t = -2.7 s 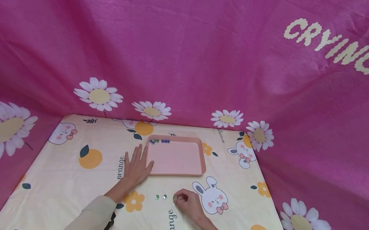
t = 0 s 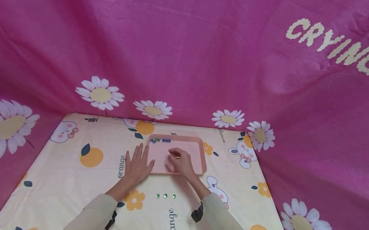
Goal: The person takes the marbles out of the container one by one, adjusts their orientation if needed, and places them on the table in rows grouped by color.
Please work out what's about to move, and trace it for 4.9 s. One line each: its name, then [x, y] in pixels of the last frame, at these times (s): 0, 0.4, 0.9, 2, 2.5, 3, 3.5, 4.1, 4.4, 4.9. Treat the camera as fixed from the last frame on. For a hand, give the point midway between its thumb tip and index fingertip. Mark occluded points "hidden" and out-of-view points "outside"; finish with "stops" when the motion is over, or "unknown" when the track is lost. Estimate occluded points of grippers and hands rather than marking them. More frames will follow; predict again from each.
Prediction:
green glass marble: [159, 140] [159, 140] [159, 140] [159, 140] [158, 140] [158, 140] [159, 140] [163, 142] [167, 144] [182, 155]
right hand: [172, 152] [166, 145] [162, 144] [163, 140] [162, 139] [162, 139] [163, 139] [165, 142] [170, 142] [184, 153]

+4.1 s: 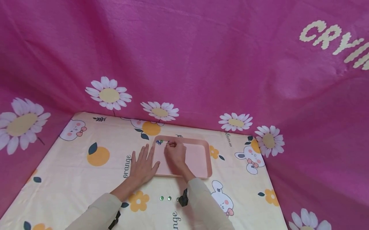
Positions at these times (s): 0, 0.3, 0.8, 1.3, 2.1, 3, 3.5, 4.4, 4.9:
green glass marble: [168, 143] [173, 146] [187, 157] [188, 184] [186, 197] stops
right hand: [171, 143] [176, 144] [189, 156] [191, 182] [188, 194] [187, 195] [187, 196] [181, 158] [171, 146]

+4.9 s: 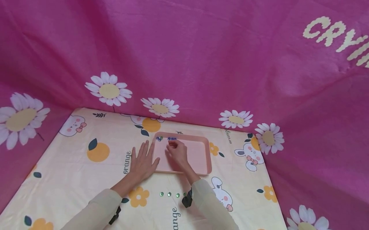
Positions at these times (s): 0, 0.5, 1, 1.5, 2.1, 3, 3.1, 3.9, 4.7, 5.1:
green glass marble: [161, 137] [161, 137] [161, 137] [160, 137] [160, 137] [160, 138] [161, 138] [171, 141] [193, 160] [193, 184]
right hand: [171, 143] [166, 140] [166, 136] [165, 137] [165, 135] [165, 136] [166, 138] [174, 140] [194, 159] [194, 181]

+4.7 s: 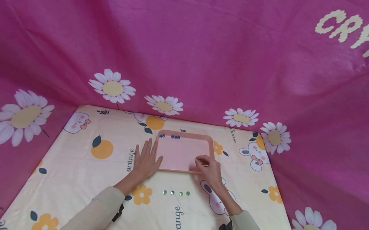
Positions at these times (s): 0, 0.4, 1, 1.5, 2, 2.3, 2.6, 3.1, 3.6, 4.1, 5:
green glass marble: [197, 159] [197, 183] [195, 191] stops
right hand: [197, 158] [197, 180] [196, 189] [196, 191] [196, 191] [197, 191] [198, 191] [209, 167] [211, 153] stops

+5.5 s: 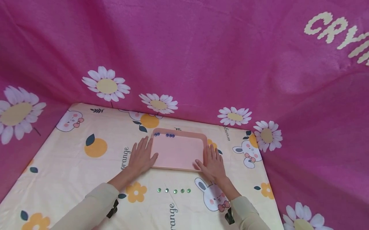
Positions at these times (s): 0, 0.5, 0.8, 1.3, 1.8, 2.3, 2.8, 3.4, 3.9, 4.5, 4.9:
blue glass marble: [167, 135] [167, 135] [167, 135] [167, 135] [167, 135] [167, 135] [167, 135] [168, 136] [171, 136] [190, 172] [195, 199]
left hand: [159, 143] [166, 138] [167, 137] [170, 136] [170, 135] [171, 133] [172, 133] [172, 133] [175, 135] [195, 169] [199, 197]

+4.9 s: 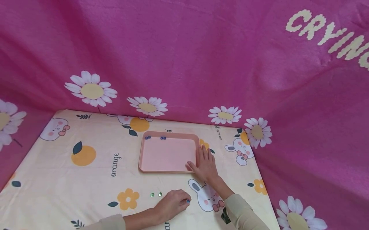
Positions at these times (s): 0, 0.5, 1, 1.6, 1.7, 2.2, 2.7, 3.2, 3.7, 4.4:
left hand: [192, 198] [192, 202] [190, 204] [190, 205] [191, 205] [192, 197] [174, 148] [166, 136] stops

